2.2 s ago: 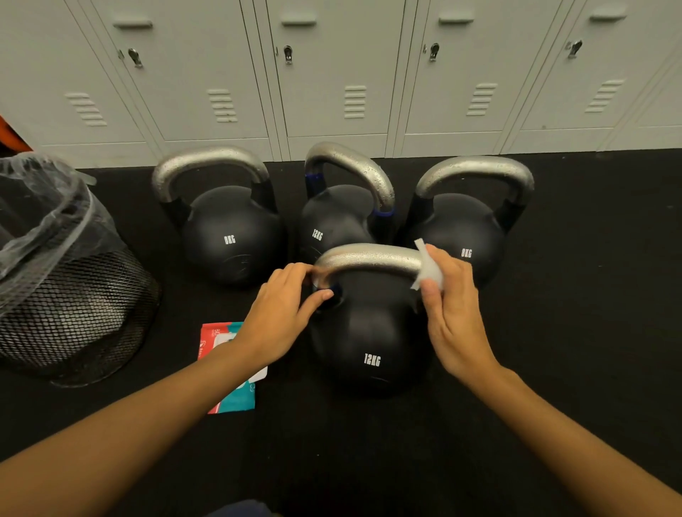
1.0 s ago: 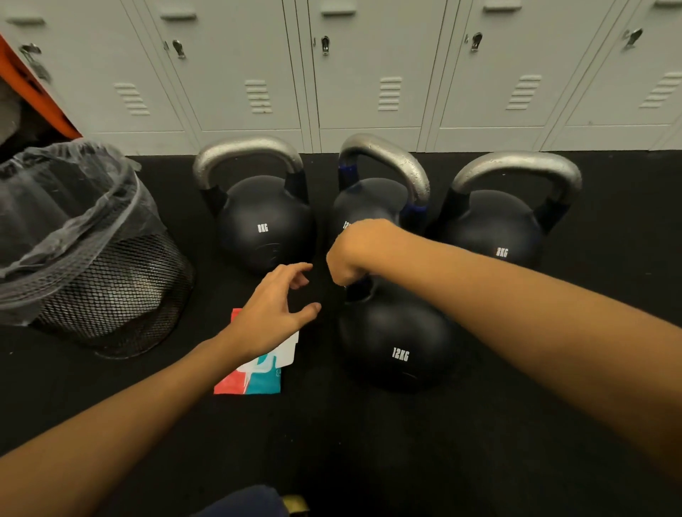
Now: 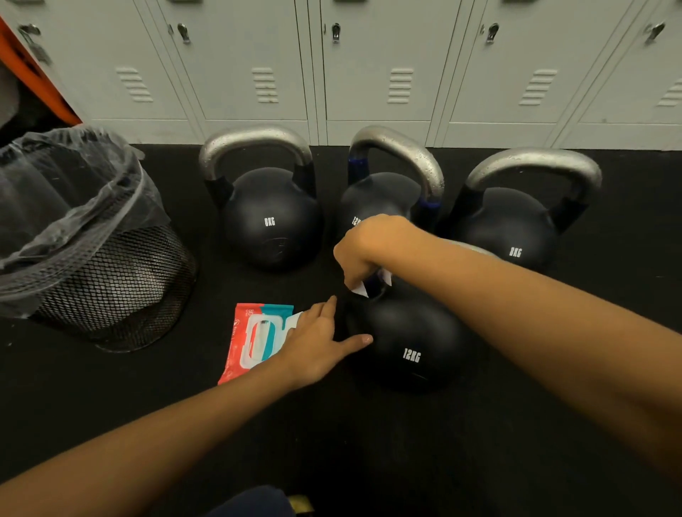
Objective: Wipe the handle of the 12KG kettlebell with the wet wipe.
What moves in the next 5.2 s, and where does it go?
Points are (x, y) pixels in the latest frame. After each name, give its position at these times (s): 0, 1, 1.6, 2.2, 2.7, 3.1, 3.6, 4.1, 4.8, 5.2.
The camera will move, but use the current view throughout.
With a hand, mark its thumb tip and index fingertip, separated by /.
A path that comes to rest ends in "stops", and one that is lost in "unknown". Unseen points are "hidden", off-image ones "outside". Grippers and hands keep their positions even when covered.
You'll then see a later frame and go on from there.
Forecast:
white wet wipe: (364, 286) (426, 265) (482, 272) (412, 248) (472, 257) (399, 235) (352, 255) (391, 250) (396, 245) (483, 261)
left hand: (370, 334)/(338, 289) (387, 321)/(360, 267) (389, 306)/(354, 244) (410, 278)/(391, 232) (396, 249)/(391, 236) (356, 221)/(373, 218) (315, 239)/(324, 236) (363, 283)/(359, 256) (372, 284)/(363, 254) (373, 287)/(367, 251)
right hand: (352, 285)/(355, 271) (402, 232)/(395, 241) (492, 242)/(467, 281) (425, 248)/(422, 235) (476, 268)/(468, 227) (413, 224)/(415, 239) (352, 250)/(363, 247) (392, 237)/(389, 242) (407, 249)/(416, 227) (483, 269)/(467, 238)

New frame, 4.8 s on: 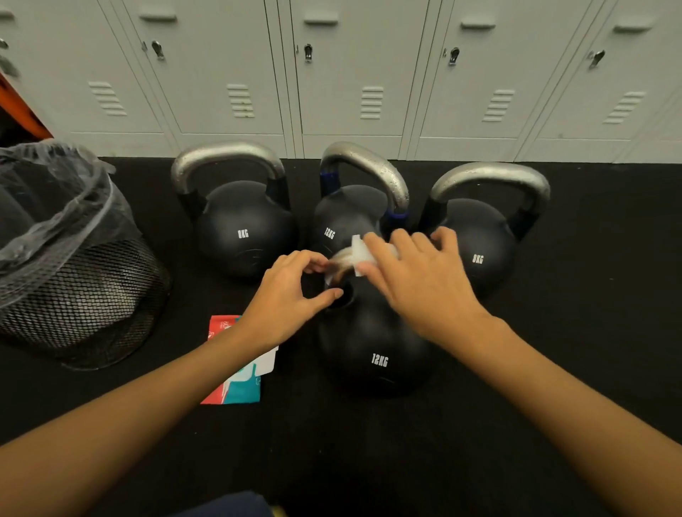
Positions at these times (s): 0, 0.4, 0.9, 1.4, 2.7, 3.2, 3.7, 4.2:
white wet wipe: (361, 255) (440, 268) (412, 277) (380, 259) (432, 294) (451, 317) (446, 311) (466, 307)
right hand: (370, 258)/(380, 237) (440, 276)/(425, 246) (410, 229)/(402, 260) (389, 252)/(367, 231) (460, 281)/(441, 293) (437, 330)/(448, 298) (421, 309)/(457, 298) (445, 316)/(450, 281)

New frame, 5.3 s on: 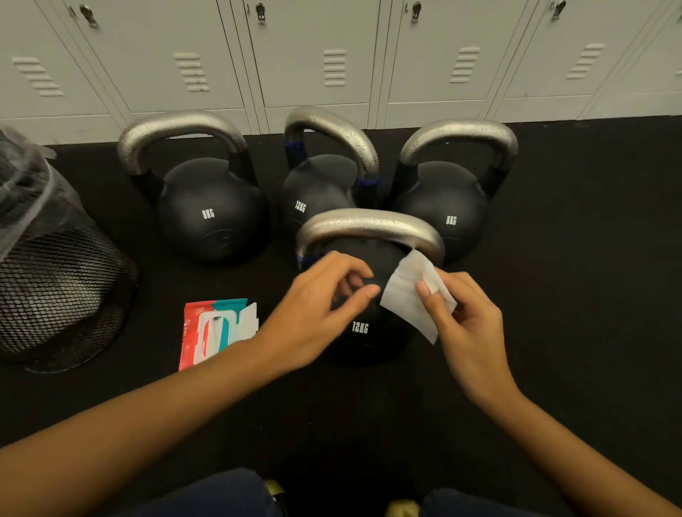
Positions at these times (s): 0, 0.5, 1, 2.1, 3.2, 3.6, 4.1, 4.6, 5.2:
white wet wipe: (412, 292) (397, 281) (406, 291) (398, 251) (403, 264) (415, 273) (407, 267) (409, 269) (422, 278)
left hand: (374, 288)/(372, 277) (402, 278)/(413, 273) (397, 283)/(404, 289) (417, 276)/(418, 258) (407, 287)/(414, 257) (417, 288)/(407, 259) (413, 277)/(407, 263) (432, 306)/(413, 253) (418, 285)/(409, 257)
right hand: (422, 288)/(411, 270) (428, 291)/(421, 250) (423, 299)/(420, 272) (461, 236)/(451, 226) (474, 233)/(451, 225) (473, 233)/(449, 226) (472, 233)/(449, 227) (472, 236)/(450, 229) (468, 236)/(447, 230)

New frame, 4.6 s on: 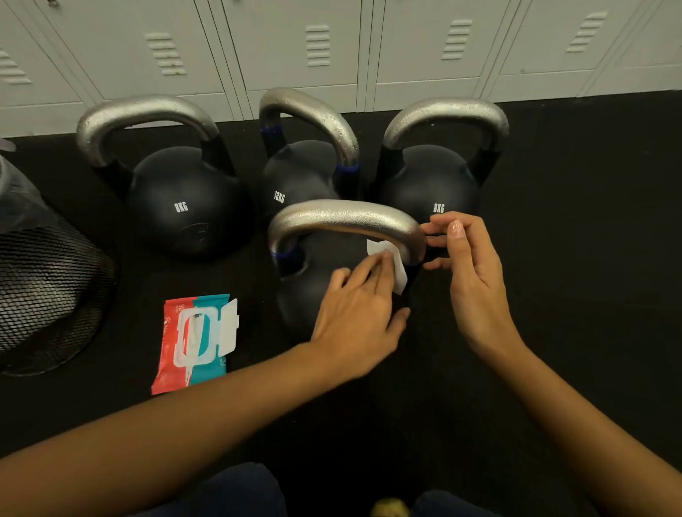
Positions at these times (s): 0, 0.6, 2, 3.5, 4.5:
white wet wipe: (389, 262) (404, 272) (363, 186) (358, 178) (268, 252)
left hand: (413, 302)/(393, 245) (400, 279)/(390, 249) (374, 167)/(395, 160) (328, 175)/(321, 127) (288, 273)/(282, 243)
right hand: (454, 227)/(430, 219) (449, 227)/(427, 220) (394, 170)/(378, 152) (404, 173)/(417, 148) (263, 236)/(260, 219)

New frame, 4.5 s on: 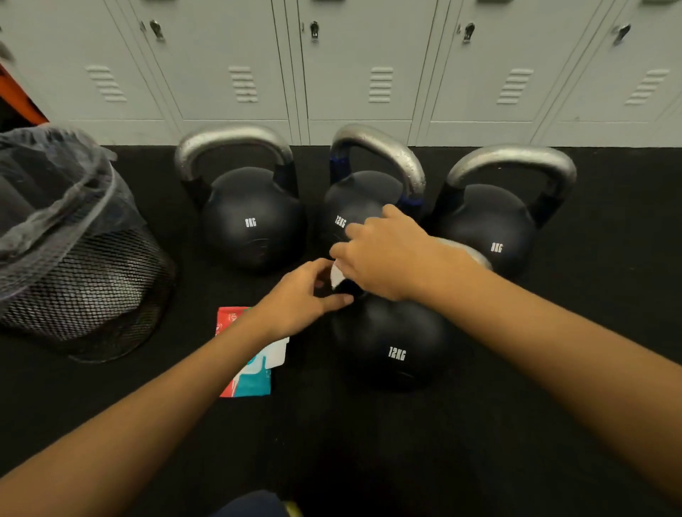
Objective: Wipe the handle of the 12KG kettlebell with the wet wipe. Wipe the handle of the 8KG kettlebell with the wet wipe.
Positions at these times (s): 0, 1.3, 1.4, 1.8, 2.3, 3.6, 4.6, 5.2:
white wet wipe: (338, 275) (340, 252) (358, 247) (459, 250) (428, 248) (579, 158) (560, 192) (555, 182)
left hand: (353, 296)/(346, 267) (350, 289)/(350, 263) (351, 289)/(352, 261) (350, 291)/(353, 265) (334, 299)/(353, 265) (485, 180)/(479, 135) (477, 178)/(473, 158) (468, 184)/(470, 159)
right hand: (337, 259)/(332, 243) (344, 229)/(358, 238) (364, 219)/(360, 224) (473, 238)/(430, 243) (438, 257)/(428, 228) (598, 158)/(575, 151) (566, 174)/(539, 177) (553, 167)/(529, 172)

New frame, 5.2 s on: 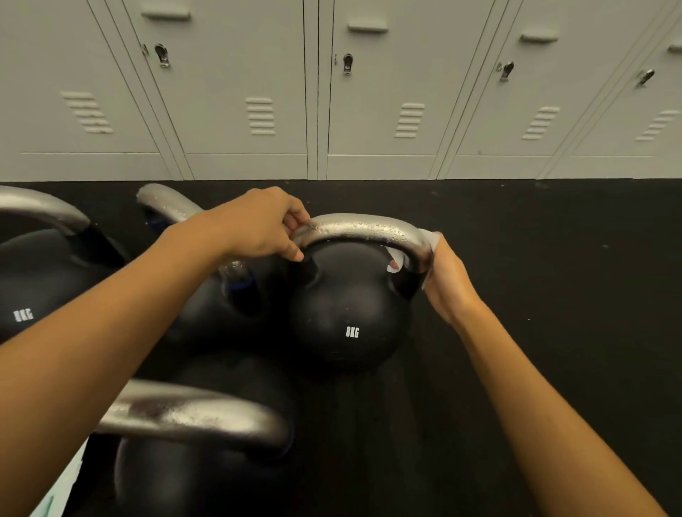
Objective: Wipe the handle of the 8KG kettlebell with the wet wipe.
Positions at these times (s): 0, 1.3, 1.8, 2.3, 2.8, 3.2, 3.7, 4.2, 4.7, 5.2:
white wet wipe: (418, 249) (411, 283) (416, 285) (421, 265) (334, 218) (410, 255) (411, 259) (406, 245) (403, 260) (409, 243)
left hand: (303, 261)/(312, 226) (305, 257)/(316, 227) (310, 255)/(318, 228) (317, 255)/(316, 221) (313, 260)/(312, 217) (311, 252)/(311, 219) (309, 248)/(310, 222) (308, 246)/(310, 224) (305, 254)/(310, 222) (307, 254)/(310, 221)
right hand: (412, 233)/(392, 235) (392, 288)/(412, 266) (393, 284)/(402, 278) (425, 258)/(415, 241) (350, 207)/(348, 225) (414, 228)/(394, 236) (411, 228)/(396, 246) (409, 223)/(389, 237) (418, 220)/(391, 247) (431, 235)/(402, 246)

